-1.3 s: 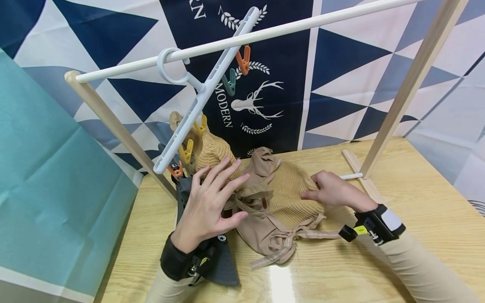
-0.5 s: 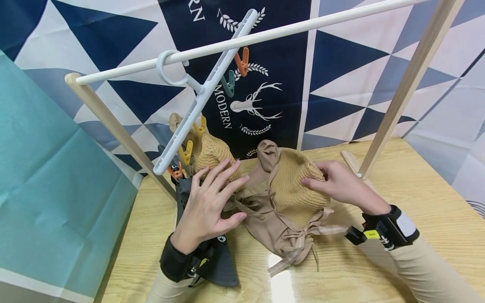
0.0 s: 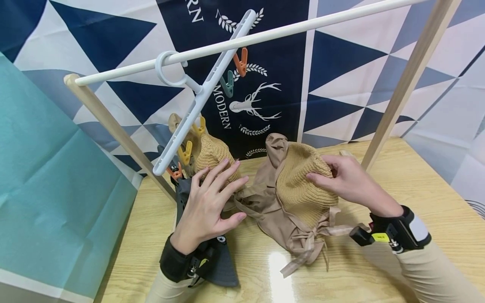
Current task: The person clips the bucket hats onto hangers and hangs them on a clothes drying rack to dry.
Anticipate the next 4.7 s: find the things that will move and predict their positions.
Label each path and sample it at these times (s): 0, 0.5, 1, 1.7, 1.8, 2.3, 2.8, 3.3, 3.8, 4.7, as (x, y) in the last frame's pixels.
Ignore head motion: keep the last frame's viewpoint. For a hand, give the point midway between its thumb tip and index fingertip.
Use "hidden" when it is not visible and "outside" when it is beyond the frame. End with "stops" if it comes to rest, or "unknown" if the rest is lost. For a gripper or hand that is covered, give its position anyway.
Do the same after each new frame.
woven straw bucket hat with beige fabric brim: (299, 192) (310, 188) (318, 183) (315, 184) (313, 183) (314, 184) (313, 185) (314, 186) (319, 193) (321, 193)
left hand: (254, 194) (255, 195) (255, 195) (255, 195) (255, 194) (259, 197) (282, 190) (295, 169) (311, 164) (299, 159)
right hand: (325, 179) (334, 179) (336, 174) (353, 166) (355, 164) (356, 166) (352, 165) (351, 169) (345, 175) (353, 170)

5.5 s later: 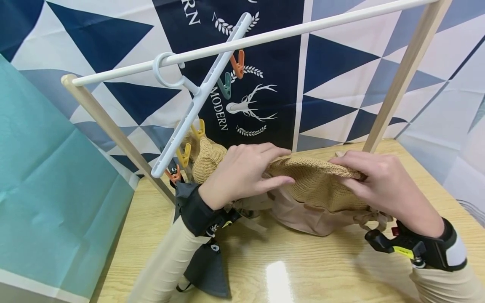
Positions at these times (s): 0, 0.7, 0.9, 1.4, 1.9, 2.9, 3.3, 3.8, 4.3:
woven straw bucket hat with beige fabric brim: (316, 191) (310, 193) (311, 193) (310, 194) (310, 194) (316, 186) (325, 181) (327, 179) (330, 177)
light blue hanger with colored clips: (202, 95) (202, 95) (202, 95) (202, 95) (201, 96) (219, 89) (228, 89) (238, 88) (246, 87)
left hand: (299, 166) (231, 136) (214, 130) (186, 125) (188, 135) (202, 130) (211, 129) (219, 126) (224, 125)
right hand: (343, 169) (345, 170) (344, 170) (342, 170) (342, 171) (347, 162) (356, 154) (357, 154) (360, 153)

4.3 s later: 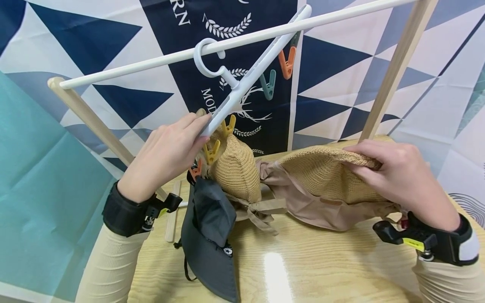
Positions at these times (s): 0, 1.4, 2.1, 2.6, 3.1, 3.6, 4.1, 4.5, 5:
woven straw bucket hat with beige fabric brim: (325, 182) (331, 178) (333, 180) (335, 180) (332, 178) (331, 165) (319, 151) (305, 145) (289, 140)
left hand: (217, 130) (216, 126) (199, 115) (202, 112) (206, 112) (203, 114) (205, 115) (213, 109) (229, 102)
right hand: (355, 158) (366, 154) (365, 155) (365, 156) (364, 154) (362, 141) (346, 124) (326, 116) (307, 112)

